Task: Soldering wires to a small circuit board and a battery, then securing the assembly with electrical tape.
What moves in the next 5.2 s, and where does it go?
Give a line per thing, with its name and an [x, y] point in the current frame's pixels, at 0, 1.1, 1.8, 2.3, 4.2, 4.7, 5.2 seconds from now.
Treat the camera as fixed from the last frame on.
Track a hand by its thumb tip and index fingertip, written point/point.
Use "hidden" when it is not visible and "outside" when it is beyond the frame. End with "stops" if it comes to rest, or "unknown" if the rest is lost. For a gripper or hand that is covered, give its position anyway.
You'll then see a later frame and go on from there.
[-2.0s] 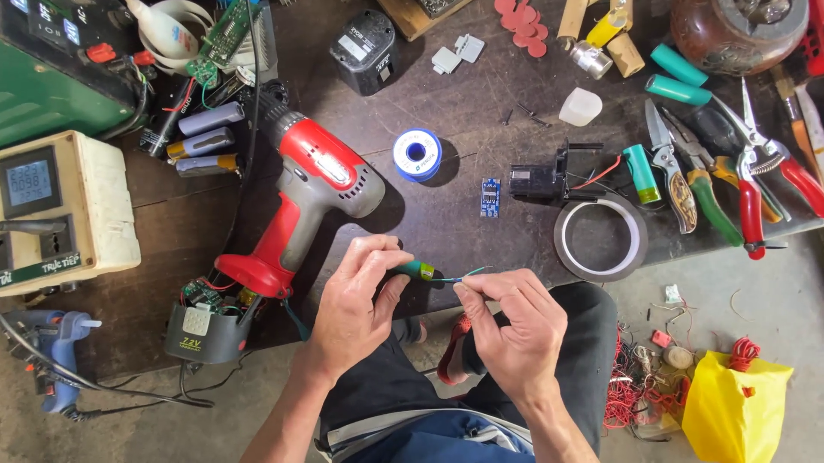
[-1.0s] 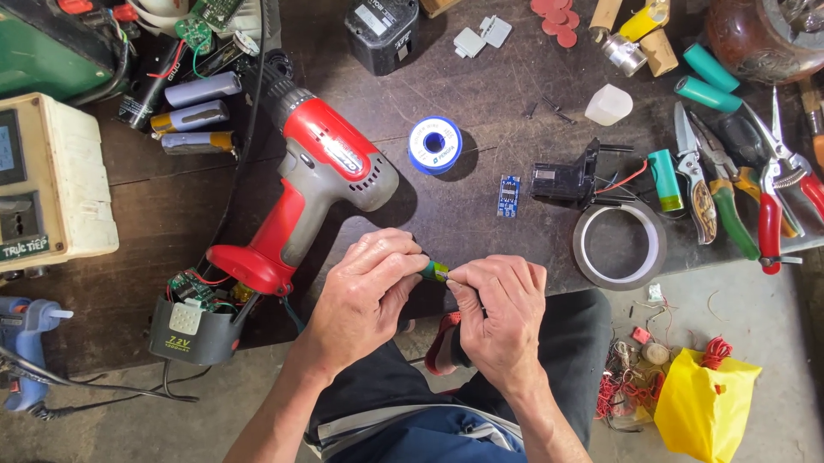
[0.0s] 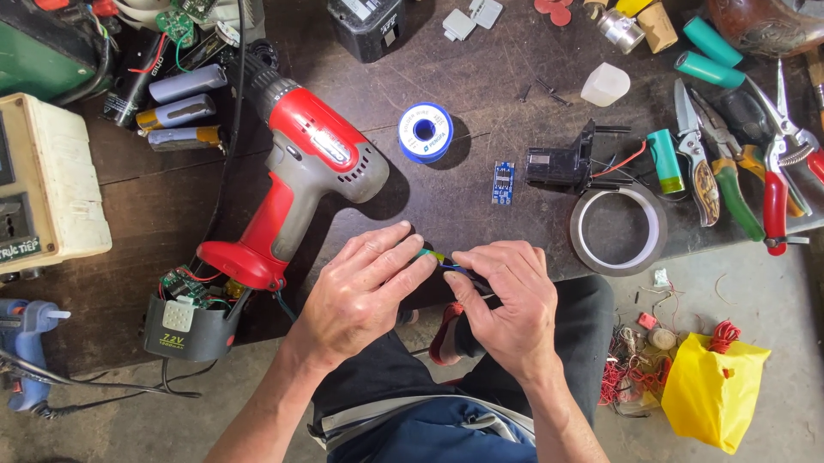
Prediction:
blue-handled soldering iron: hidden hidden hidden hidden outside [432, 2] [570, 204]
left hand: [407, 266]/[431, 263] [408, 264]/[431, 259] [408, 262]/[421, 259] [406, 239]/[427, 253] [292, 413]/[305, 406] unknown
right hand: [448, 270]/[455, 261] [445, 260]/[442, 266] [443, 263]/[440, 271] [474, 276]/[473, 276] [312, 358]/[313, 304] outside [616, 301]/[607, 277]

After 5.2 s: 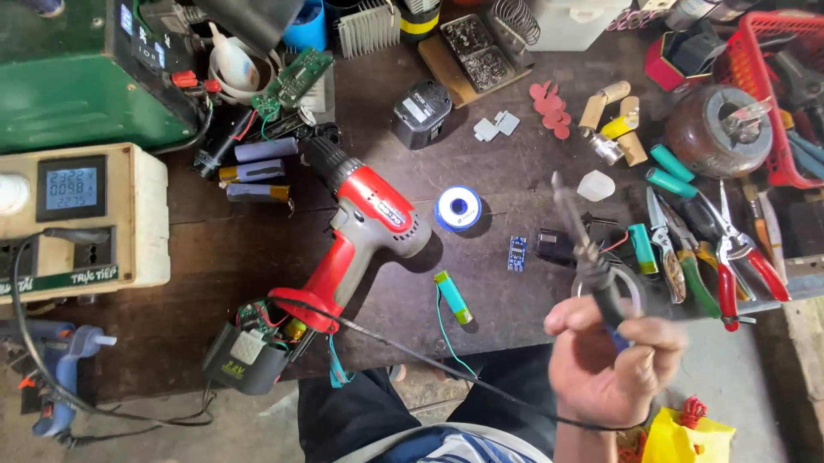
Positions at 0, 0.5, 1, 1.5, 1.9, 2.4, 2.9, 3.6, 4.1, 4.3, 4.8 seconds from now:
short blue wire: hidden hidden hidden hidden [509, 272] [497, 285] stops
blue-handled soldering iron: [597, 279] [552, 280] [550, 310] [578, 317] [592, 317] [592, 313] [597, 313] [534, 333] [530, 338] [582, 323] [567, 347]
blue and white solder spool: [458, 208] [458, 208] [458, 208] [458, 208] [458, 208] [457, 200] [456, 193] [448, 411] [450, 417] [415, 391] [414, 366]
left hand: outside/[213, 454] [371, 328]/[374, 312] outside/[437, 462] [493, 282]/[494, 277] [498, 281]/[500, 275] [506, 233]/[504, 217] [459, 222]/[475, 209] [494, 402]/[482, 382] [504, 406]/[495, 395] [458, 364]/[459, 355] [448, 332]/[441, 342]
right hand: [631, 355]/[622, 336] [580, 342]/[557, 309] [618, 353]/[574, 321] [630, 358]/[595, 329] [638, 361]/[609, 335] [640, 358]/[608, 332] [640, 357]/[614, 331] [521, 377]/[551, 358] [516, 371]/[554, 380] [614, 394]/[594, 364] [592, 360]/[585, 350]

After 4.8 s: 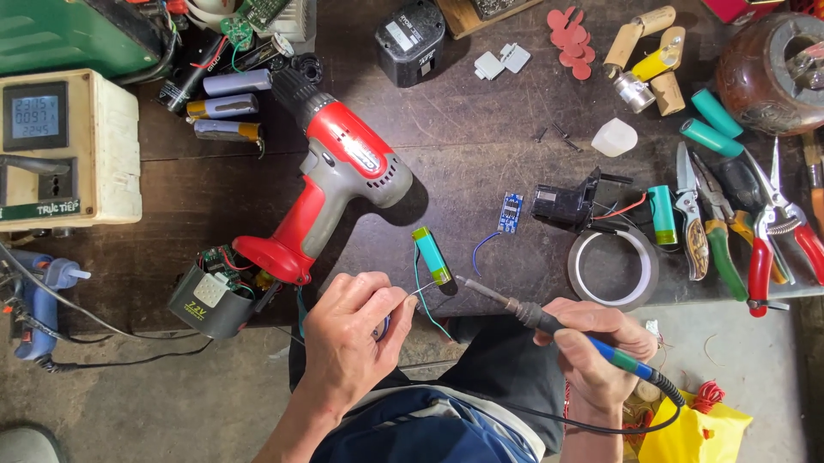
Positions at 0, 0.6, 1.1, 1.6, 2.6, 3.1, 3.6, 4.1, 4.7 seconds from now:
short blue wire: [478, 247] [478, 247] [478, 247] [478, 247] [478, 247] [478, 247] [478, 247] [485, 286] [495, 336]
blue-handled soldering iron: [541, 320] [528, 319] [527, 319] [526, 317] [526, 319] [544, 312] [578, 304] [599, 302] [550, 301]
blue and white solder spool: [381, 327] [383, 322] [384, 321] [384, 321] [385, 319] [360, 302] [336, 287] [351, 292] [351, 292]
left hand: [410, 294]/[402, 304] [409, 290]/[402, 302] [410, 290]/[403, 301] [410, 289]/[404, 299] [412, 290]/[406, 301] [390, 271]/[381, 280] [446, 246]/[435, 239] [473, 244]/[483, 248] [497, 355]/[491, 349]
right hand: [569, 338]/[564, 325] [532, 327]/[542, 316] [530, 328]/[542, 314] [533, 324]/[542, 310] [529, 328]/[540, 314] [558, 327]/[566, 310] [597, 322]/[592, 312] [623, 324]/[618, 311] [514, 341]/[562, 324]

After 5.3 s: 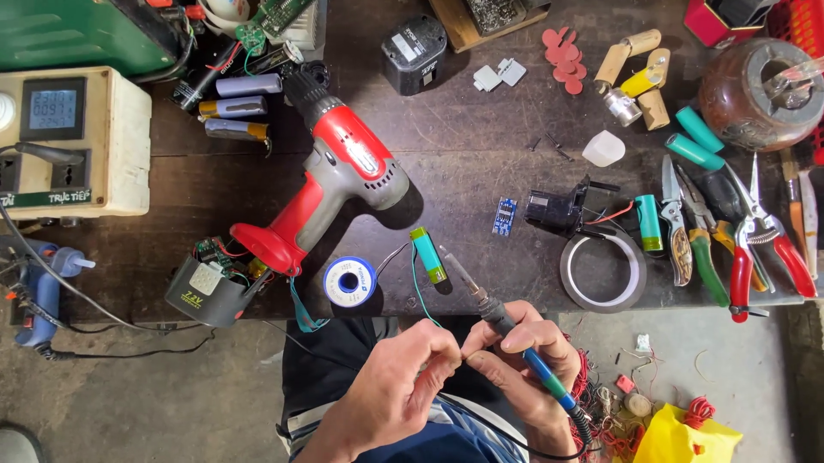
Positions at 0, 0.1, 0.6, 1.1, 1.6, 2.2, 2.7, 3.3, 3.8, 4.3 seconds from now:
teal battery with yellow-taped ends and green lead: [427, 255] [427, 255] [435, 253] [439, 246] [467, 252] stops
short blue wire: [462, 356] [464, 355] hidden hidden hidden [447, 280] stops
blue-handled soldering iron: [500, 318] [503, 314] [554, 288] [548, 285] [546, 286] [537, 321] [533, 329] [523, 329] [519, 327] [517, 325]
left hand: [450, 361]/[452, 356] [453, 364]/[453, 373] [458, 273]/[426, 272] [466, 262]/[429, 272] [459, 279]/[440, 260] [440, 291]/[443, 277] [447, 277]/[446, 275] [446, 280]/[444, 275] [437, 278]/[434, 279] [439, 277]/[436, 280]
right hand: [474, 360]/[509, 351] [473, 359]/[509, 347] [532, 314]/[550, 314] [521, 306]/[537, 305] [520, 309]/[536, 309] [550, 344]/[556, 326] [529, 350]/[546, 334] [512, 340]/[535, 333] [507, 339]/[530, 332] [505, 336]/[525, 330]

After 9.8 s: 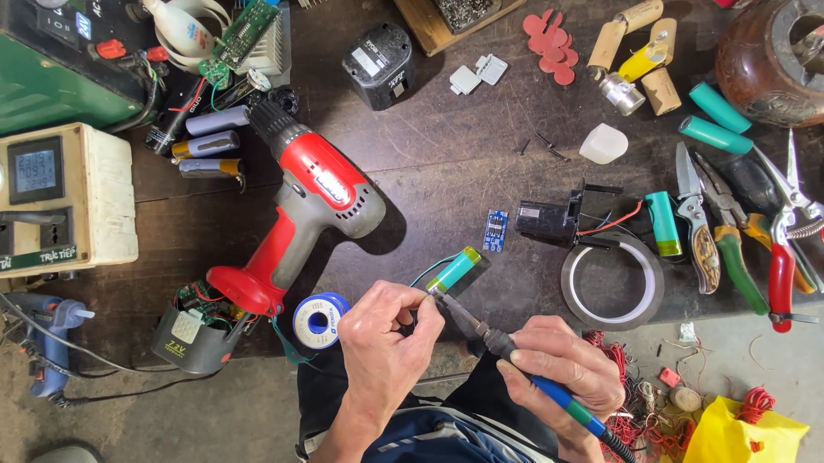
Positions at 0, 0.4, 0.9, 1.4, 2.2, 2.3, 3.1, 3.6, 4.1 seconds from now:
right hand: [497, 367]/[514, 357] [498, 370]/[516, 361] [502, 369]/[523, 359] [509, 372]/[526, 359] [510, 368]/[530, 355] stops

